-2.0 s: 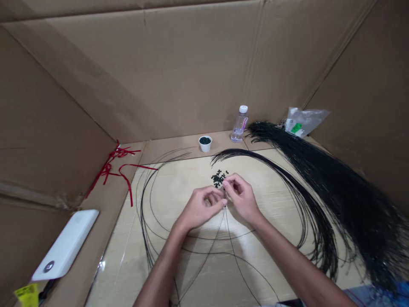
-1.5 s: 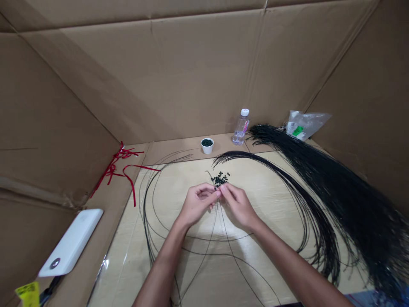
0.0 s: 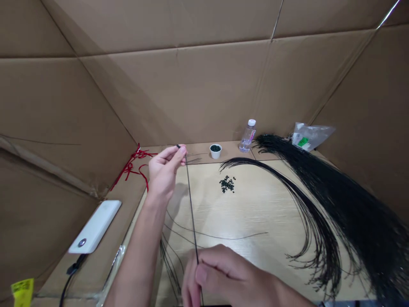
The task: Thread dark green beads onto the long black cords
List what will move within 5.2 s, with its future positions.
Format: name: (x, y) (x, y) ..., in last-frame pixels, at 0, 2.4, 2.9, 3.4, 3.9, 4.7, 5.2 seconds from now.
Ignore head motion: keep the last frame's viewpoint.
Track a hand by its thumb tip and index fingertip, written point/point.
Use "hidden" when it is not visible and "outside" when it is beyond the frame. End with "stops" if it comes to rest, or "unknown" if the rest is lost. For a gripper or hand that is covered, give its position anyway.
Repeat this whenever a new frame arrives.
beaded black cord bunch: (192, 215) (338, 161) hidden hidden hidden hidden hidden
left hand: (189, 149)/(183, 148) (267, 132)/(260, 131) (187, 167)/(184, 171) (229, 242)/(230, 231) (192, 233)/(192, 239) (155, 187)/(157, 189) (154, 184)/(156, 186)

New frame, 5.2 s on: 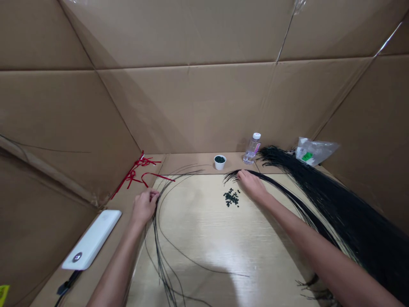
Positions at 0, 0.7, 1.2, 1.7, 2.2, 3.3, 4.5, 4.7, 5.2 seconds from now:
long black cord: (154, 213) (158, 215) (246, 225) (230, 203) (232, 202) (231, 202) (237, 203) (240, 204) (240, 205)
long black cord: hidden hidden (263, 186) (272, 201) (273, 196) (277, 198) (284, 199) (284, 196) (285, 196)
left hand: (157, 194)/(159, 195) (164, 192)/(164, 194) (230, 205)/(226, 205) (234, 203)/(229, 203) (233, 202)/(231, 202) (232, 201)/(229, 201) (229, 200)/(229, 203) (227, 206)/(229, 208) (230, 199)/(228, 201)
right hand: (241, 178)/(239, 180) (238, 180)/(236, 184) (245, 179)/(245, 182) (232, 201)/(230, 203) (234, 202)/(232, 206) (233, 202)/(232, 208) (239, 205)/(239, 210) (244, 206)/(243, 210) (245, 207)/(244, 211)

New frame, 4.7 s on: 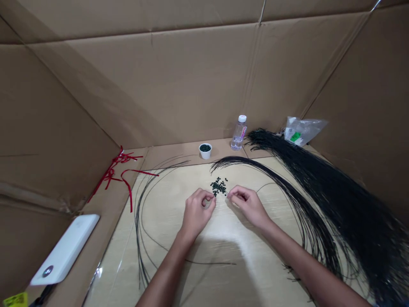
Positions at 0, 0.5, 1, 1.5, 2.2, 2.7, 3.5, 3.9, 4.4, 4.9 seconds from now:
left hand: (213, 198)/(215, 200) (215, 192)/(214, 194) (215, 193)/(213, 190) (216, 193)/(214, 191) stops
right hand: (229, 197)/(229, 201) (230, 199)/(230, 203) (229, 206)/(229, 209) stops

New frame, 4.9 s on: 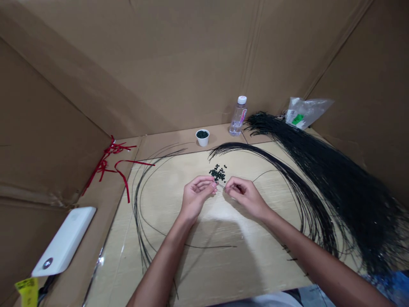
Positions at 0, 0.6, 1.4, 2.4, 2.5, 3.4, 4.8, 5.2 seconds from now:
left hand: (218, 184)/(214, 180) (218, 184)/(215, 180) (219, 185)/(215, 181) (221, 188)/(216, 182) (221, 189)/(217, 183) (223, 189)/(220, 191) (216, 182)/(217, 183) (218, 181)/(216, 179)

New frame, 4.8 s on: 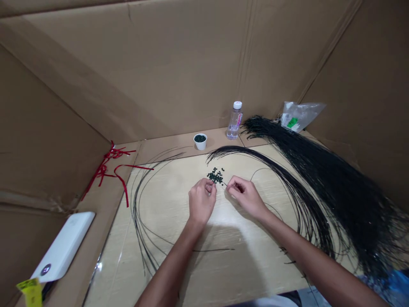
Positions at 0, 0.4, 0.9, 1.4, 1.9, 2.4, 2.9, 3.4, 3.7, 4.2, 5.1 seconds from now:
long black cord: (225, 184) (222, 187) (222, 189) (223, 189) (223, 188) (223, 188) (223, 188) (224, 189) (224, 189) (224, 191) (224, 193)
left hand: (214, 185)/(215, 187) (216, 184)/(214, 183) (219, 186)/(218, 184) (219, 186)/(217, 183) (220, 186)/(218, 183) (220, 186)/(217, 183) (221, 187)/(218, 183) (221, 187)/(219, 184) (222, 189)/(219, 186) (225, 192)/(221, 189) (225, 195)/(223, 191)

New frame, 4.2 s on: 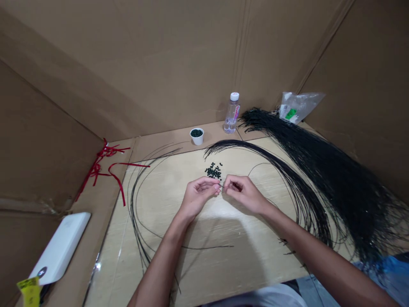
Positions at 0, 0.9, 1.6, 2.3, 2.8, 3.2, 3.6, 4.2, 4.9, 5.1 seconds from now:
long black cord: (222, 186) (222, 188) (223, 188) (222, 188) (223, 189) (223, 189) (221, 188) (218, 184) (224, 177) (229, 170)
left hand: (223, 187)/(219, 184) (224, 190)/(221, 186) (224, 191)/(221, 187) (223, 188)/(221, 187) (223, 189)/(222, 188) (223, 190)/(223, 188) (222, 188)/(220, 185) (212, 178)/(211, 181) (220, 181)/(220, 180) (221, 183)/(224, 182)
right hand: (226, 191)/(229, 194) (226, 192)/(229, 196) (226, 192)/(229, 196) (226, 193)/(228, 197) (226, 191)/(228, 196) (225, 192)/(229, 196) (223, 190)/(224, 195) (226, 188)/(228, 192) (228, 183)/(229, 187) (233, 177)/(234, 181)

